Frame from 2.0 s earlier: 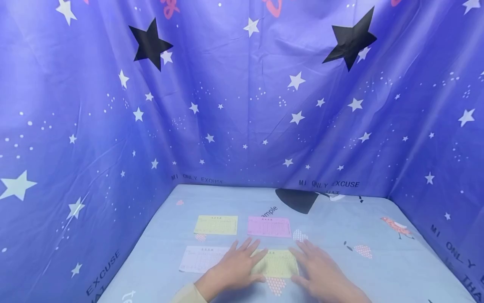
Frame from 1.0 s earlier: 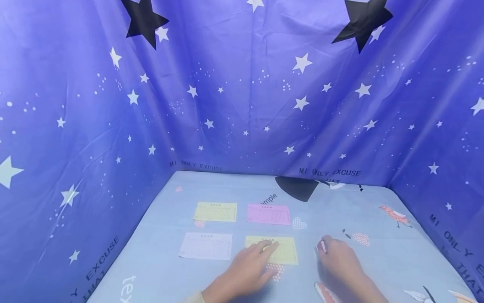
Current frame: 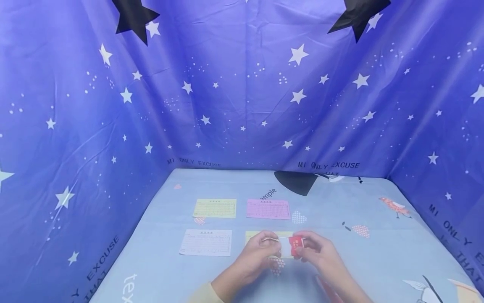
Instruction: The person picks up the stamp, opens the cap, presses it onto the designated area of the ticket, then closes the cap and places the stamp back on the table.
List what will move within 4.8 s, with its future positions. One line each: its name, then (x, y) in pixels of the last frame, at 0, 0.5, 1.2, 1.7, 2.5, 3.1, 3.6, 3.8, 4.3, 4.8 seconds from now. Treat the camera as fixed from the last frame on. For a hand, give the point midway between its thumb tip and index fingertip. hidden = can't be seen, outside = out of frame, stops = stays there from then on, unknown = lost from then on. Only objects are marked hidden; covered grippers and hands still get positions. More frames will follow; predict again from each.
red and white stamp: (293, 246) (291, 249) (293, 251) (289, 253) (291, 255) (294, 254) stops
small white stamp cap: (281, 247) (279, 249) (280, 252) (276, 254) (271, 250) (255, 249) (241, 256) (229, 260) (188, 262) (170, 257)
left hand: (285, 244) (285, 249) (286, 251) (282, 256) (285, 251) (262, 252) (244, 254) (231, 258) (189, 259) (170, 256)
right hand: (299, 243) (294, 248) (296, 250) (293, 252) (294, 254) (301, 253) stops

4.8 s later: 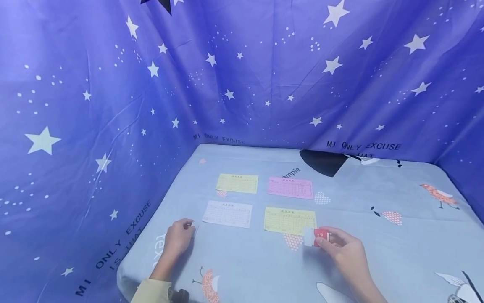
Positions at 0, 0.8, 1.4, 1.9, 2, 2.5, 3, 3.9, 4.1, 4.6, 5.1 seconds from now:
red and white stamp: (317, 237) (318, 236) (321, 235) (329, 237) (330, 237) (336, 233) (327, 226) (319, 224) (315, 225) (309, 227) (308, 228)
left hand: (194, 226) (197, 218) (260, 219) (271, 221) (272, 221) stops
right hand: (323, 234) (325, 235) (327, 233) (334, 235) (335, 235) (340, 232) (332, 227) (321, 227) (319, 232) (312, 234) (311, 233)

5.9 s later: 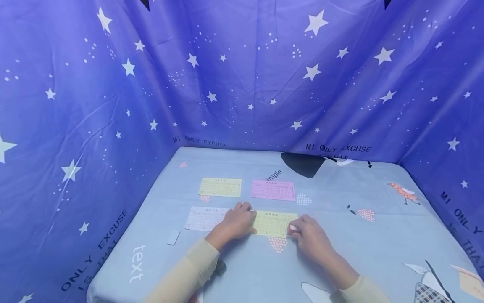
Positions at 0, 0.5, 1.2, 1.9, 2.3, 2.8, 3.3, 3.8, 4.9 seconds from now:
red and white stamp: (292, 229) (292, 229) (292, 229) (292, 229) (293, 229) (307, 221) (326, 231) (336, 240) (355, 250)
yellow paper ticket: (275, 224) (275, 224) (275, 224) (275, 224) (275, 224) (275, 224) (275, 224) (276, 225) (312, 216)
left hand: (259, 226) (259, 225) (259, 225) (259, 226) (260, 225) (260, 226) (258, 221) (258, 217) (293, 205)
right hand: (295, 233) (296, 235) (297, 235) (296, 234) (296, 235) (310, 222) (329, 232) (341, 242) (358, 250)

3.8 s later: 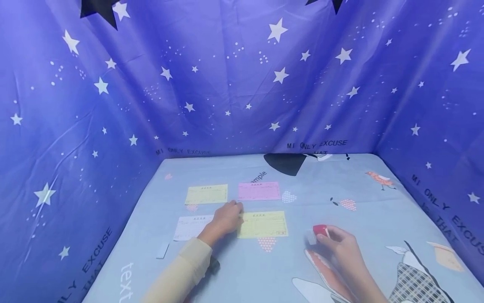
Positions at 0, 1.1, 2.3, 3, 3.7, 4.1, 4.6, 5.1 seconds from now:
red and white stamp: (318, 232) (336, 240) (336, 238) (331, 237) (324, 236) (319, 235) (312, 233) (303, 235)
yellow paper ticket: (262, 225) (295, 212) stops
pink paper ticket: (259, 191) (259, 191) (259, 191) (259, 192) (257, 191) (253, 188) (261, 213) (267, 237)
left hand: (244, 219) (277, 203) (245, 187) (244, 189) (242, 184) (236, 186) (242, 207) (249, 229)
right hand: (323, 234) (339, 240) (337, 237) (334, 238) (327, 236) (321, 235) (314, 234) (306, 238)

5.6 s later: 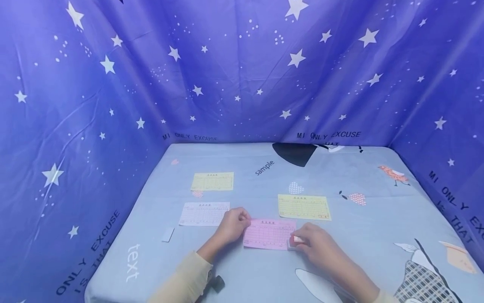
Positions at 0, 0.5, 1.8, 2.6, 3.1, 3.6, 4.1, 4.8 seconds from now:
red and white stamp: (295, 241) (290, 240) (290, 241) (290, 241) (307, 227) (344, 222) (355, 229) (354, 229)
pink paper ticket: (269, 234) (269, 235) (269, 234) (269, 234) (274, 236) (293, 240) (312, 238) (309, 237)
left hand: (253, 224) (253, 224) (253, 224) (252, 224) (255, 226) (272, 228) (288, 227) (272, 219)
right hand: (297, 247) (291, 244) (293, 245) (293, 243) (308, 232) (349, 225) (360, 231) (355, 231)

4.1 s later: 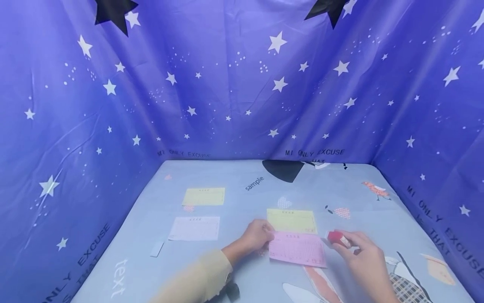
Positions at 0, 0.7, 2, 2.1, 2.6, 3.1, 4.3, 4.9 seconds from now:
red and white stamp: (335, 237) (333, 237) (314, 234) (314, 234) (311, 234) (308, 233) (258, 251) (255, 252)
white paper ticket: (194, 228) (194, 228) (194, 228) (196, 227) (204, 225) (213, 224) (238, 247) (238, 247)
left hand: (275, 238) (260, 230) (179, 224) (179, 223) (188, 219) (195, 219) (220, 243) (221, 238)
right hand: (339, 239) (335, 239) (317, 236) (316, 236) (313, 236) (311, 236) (261, 254) (258, 255)

